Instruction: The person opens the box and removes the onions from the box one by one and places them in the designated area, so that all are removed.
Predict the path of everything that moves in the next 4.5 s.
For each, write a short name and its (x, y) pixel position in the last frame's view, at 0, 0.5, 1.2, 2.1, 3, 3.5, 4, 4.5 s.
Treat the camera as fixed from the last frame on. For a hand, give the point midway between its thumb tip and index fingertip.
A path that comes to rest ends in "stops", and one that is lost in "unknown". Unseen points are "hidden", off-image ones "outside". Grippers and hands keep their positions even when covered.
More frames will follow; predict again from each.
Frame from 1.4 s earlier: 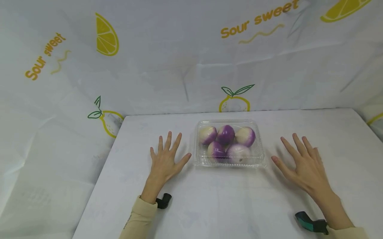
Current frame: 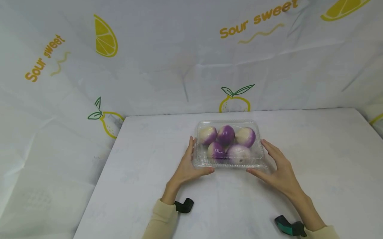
right hand: (261, 157) (257, 163) (246, 162) (216, 159) stops

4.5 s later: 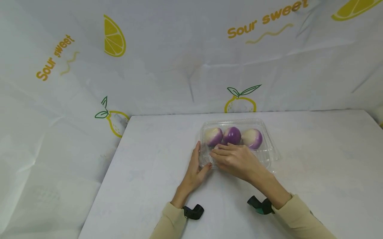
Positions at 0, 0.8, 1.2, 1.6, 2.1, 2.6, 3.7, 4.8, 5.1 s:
clear plastic clamshell box: (238, 145) (238, 146) (239, 147) (242, 148) (242, 149) (243, 153) (239, 149) (238, 138) (238, 137)
left hand: (209, 152) (209, 155) (208, 156) (211, 157) (214, 159) stops
right hand: (219, 159) (219, 160) (221, 154) (224, 147) (223, 148) (223, 150) (266, 120) (273, 112) (266, 119)

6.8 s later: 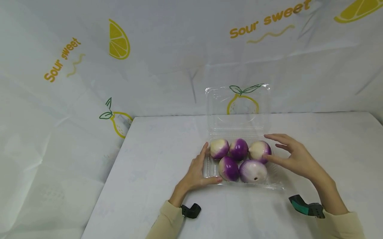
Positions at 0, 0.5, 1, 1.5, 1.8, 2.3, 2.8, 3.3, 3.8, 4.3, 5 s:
purple and cream onion: (260, 151) (260, 151) (260, 151) (260, 151) (260, 151) (262, 149) (265, 145) (267, 143) (271, 141) (272, 141) (283, 138)
right hand: (271, 149) (270, 152) (269, 154) (269, 155) (269, 155) (270, 153) (273, 149) (275, 146) (278, 144) (280, 145) (289, 142)

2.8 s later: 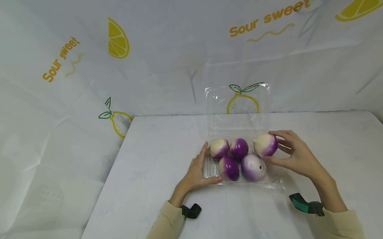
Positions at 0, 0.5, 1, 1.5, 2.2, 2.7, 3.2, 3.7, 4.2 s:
purple and cream onion: (265, 145) (267, 143) (271, 141) (273, 141) (283, 137) (293, 137) (298, 141) (298, 144) (296, 146)
right hand: (273, 149) (275, 146) (278, 143) (281, 144) (289, 141) (298, 139) (301, 140) (301, 143) (298, 145)

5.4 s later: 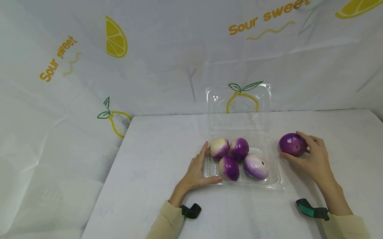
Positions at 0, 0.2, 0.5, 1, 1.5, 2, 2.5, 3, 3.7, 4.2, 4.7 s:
right hand: (296, 145) (296, 145) (298, 144) (298, 144) (302, 140) (290, 141) (271, 150) (261, 159) (259, 164) stops

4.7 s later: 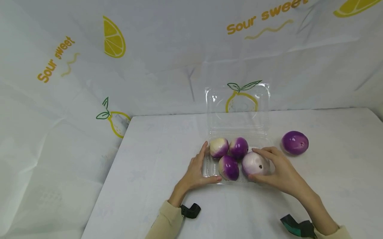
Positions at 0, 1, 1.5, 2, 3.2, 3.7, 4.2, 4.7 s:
pale lilac onion: (256, 165) (260, 156) (268, 153) (282, 146) (319, 139) (326, 139) (329, 142) (328, 143)
right hand: (256, 165) (262, 159) (271, 154) (285, 149) (325, 139) (331, 139) (336, 139) (335, 141)

